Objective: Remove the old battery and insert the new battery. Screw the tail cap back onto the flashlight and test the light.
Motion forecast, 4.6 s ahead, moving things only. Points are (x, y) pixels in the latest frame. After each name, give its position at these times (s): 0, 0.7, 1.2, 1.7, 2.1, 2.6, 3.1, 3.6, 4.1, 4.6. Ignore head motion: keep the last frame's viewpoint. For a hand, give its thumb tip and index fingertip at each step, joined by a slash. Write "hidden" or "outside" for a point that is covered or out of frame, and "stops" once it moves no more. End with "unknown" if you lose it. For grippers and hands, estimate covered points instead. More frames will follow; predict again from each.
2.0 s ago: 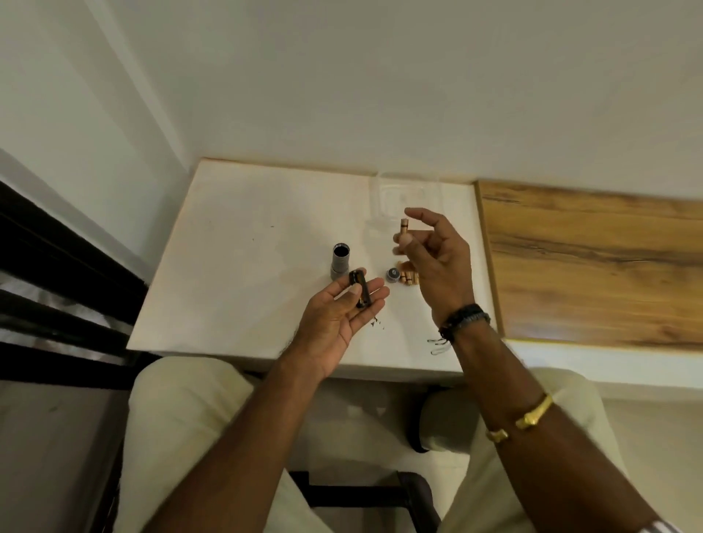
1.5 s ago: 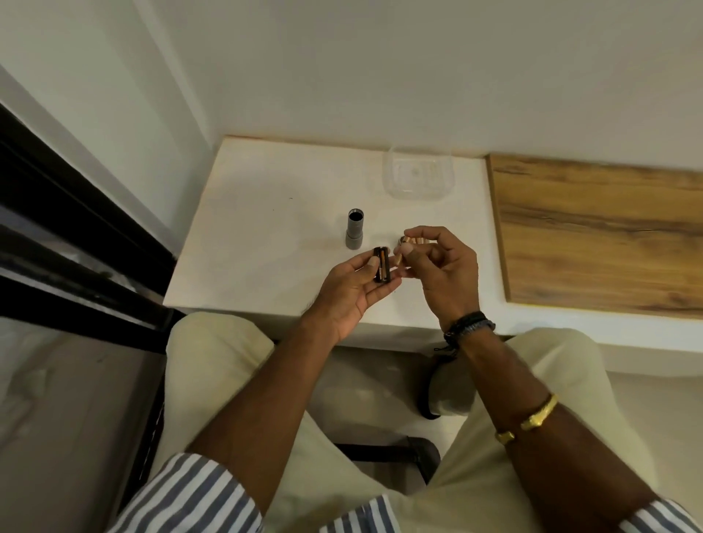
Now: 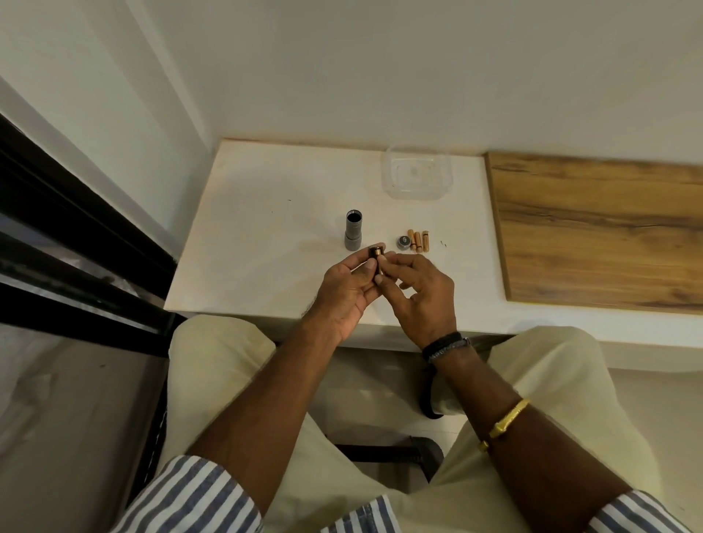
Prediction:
black battery holder: (376, 259) (384, 257) (389, 247) (391, 231) (403, 230) (391, 245) (394, 246) (386, 250) hidden hidden
grey metal flashlight: (353, 230) (353, 230) (353, 230) (351, 228) (363, 244) (363, 258) (367, 263) stops
left hand: (373, 263)/(382, 249) (379, 263)/(388, 248) (369, 248)/(377, 238) (362, 231)/(349, 216) (373, 248)/(365, 235) (373, 265)/(362, 243) (382, 269)/(367, 246) (380, 270)/(366, 250) (373, 266)/(358, 255) (381, 270)/(365, 254)
right hand: (383, 274)/(383, 260) (383, 265)/(388, 244) (397, 246)/(398, 232) (394, 234)/(393, 226) (410, 241)/(411, 228) (395, 251)/(399, 235) (405, 248)/(413, 236) (393, 254)/(391, 250) (406, 243)/(405, 230) (409, 241)/(402, 229)

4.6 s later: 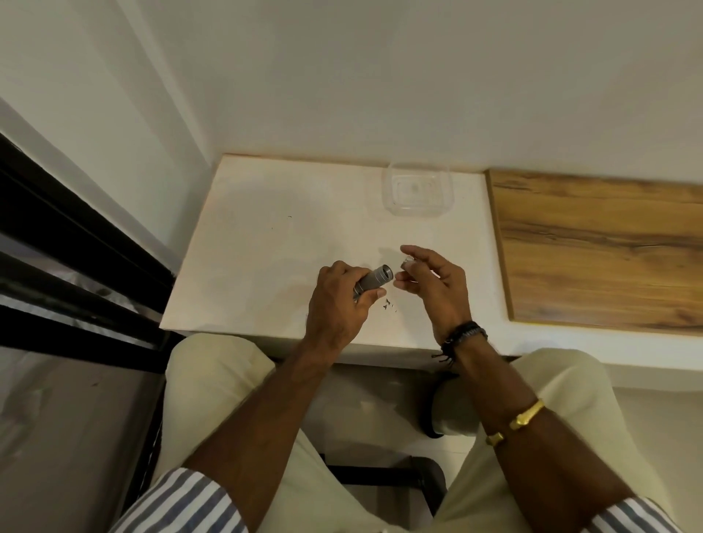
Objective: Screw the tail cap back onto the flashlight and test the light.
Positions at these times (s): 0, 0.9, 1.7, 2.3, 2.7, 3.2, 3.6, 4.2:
round grey flashlight tail cap: (408, 266) (395, 281) (398, 285) (400, 279) (399, 282) (398, 285) (398, 286) (406, 274)
right hand: (411, 262)/(404, 250) (393, 281)/(393, 271) (394, 279)/(399, 285) (390, 278)/(397, 269) (389, 289)/(393, 268) (397, 274)/(402, 286) (395, 280)/(399, 278) (396, 276)/(396, 274)

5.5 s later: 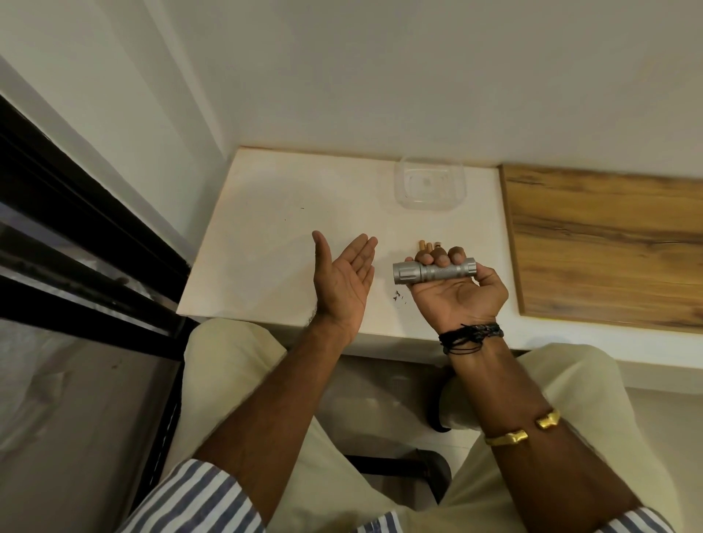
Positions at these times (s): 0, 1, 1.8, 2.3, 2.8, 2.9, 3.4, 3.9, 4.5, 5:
grey metal flashlight: (434, 271) (428, 263) (435, 268) (426, 253) (432, 240) (439, 239) (442, 237) (459, 250) (444, 262) (418, 257)
round grey flashlight tail cap: (471, 267) (459, 254) (472, 261) (457, 245) (463, 243) (464, 243) (481, 236) (496, 233) (482, 254) (449, 236)
left hand: (325, 235)/(367, 236) (318, 236)/(356, 236) (322, 236)/(362, 236) (304, 237)/(338, 235) (297, 237)/(330, 232) (296, 238)/(330, 233) (298, 235)/(336, 230) (309, 232)/(348, 234) (320, 234)/(366, 238) (337, 232)/(356, 236)
right hand: (466, 262)/(456, 258) (454, 243)/(447, 243) (471, 254)/(454, 254) (417, 248)/(425, 233) (420, 240)/(435, 226) (422, 239)/(440, 224) (438, 228)/(446, 218) (466, 228)/(466, 229) (478, 248)/(463, 248) (419, 251)/(428, 239)

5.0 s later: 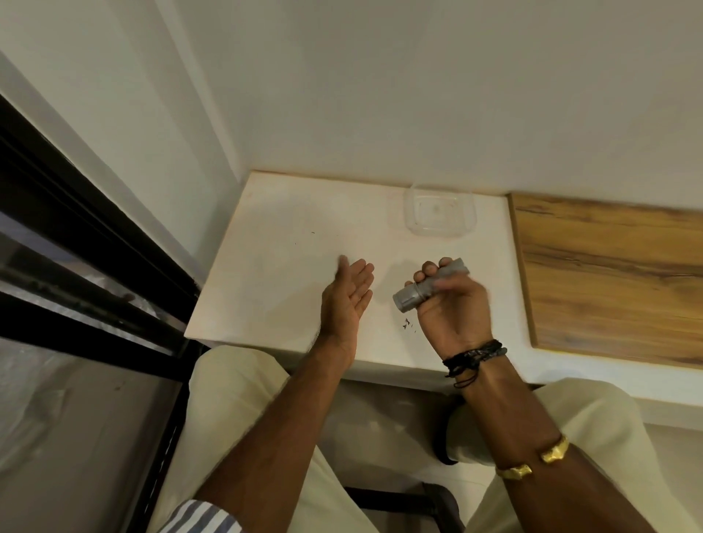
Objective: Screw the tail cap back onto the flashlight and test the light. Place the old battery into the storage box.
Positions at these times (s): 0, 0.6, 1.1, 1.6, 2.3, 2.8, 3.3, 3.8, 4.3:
grey metal flashlight: (429, 286) (376, 206) (363, 172) stops
round grey flashlight tail cap: (461, 267) (380, 192) (364, 161) stops
bunch of three copper batteries: (438, 272) (438, 272) (438, 272) (438, 272) (438, 272) (439, 273) (436, 276) (444, 232) (443, 201)
left hand: (348, 259)/(366, 261) (356, 216)/(365, 203) (344, 189)/(357, 165) (346, 189)/(353, 164) (421, 255)/(412, 251) (423, 278)/(430, 273) (431, 287)/(430, 275) (431, 234)/(428, 229) (415, 197)/(410, 192)
right hand: (431, 280)/(440, 268) (372, 219)/(379, 193) (365, 181)/(363, 160) (360, 177)/(365, 161) (448, 251)/(448, 242) (439, 279)/(444, 272) (432, 283)/(433, 278) (436, 240)/(437, 232) (441, 198)/(445, 201)

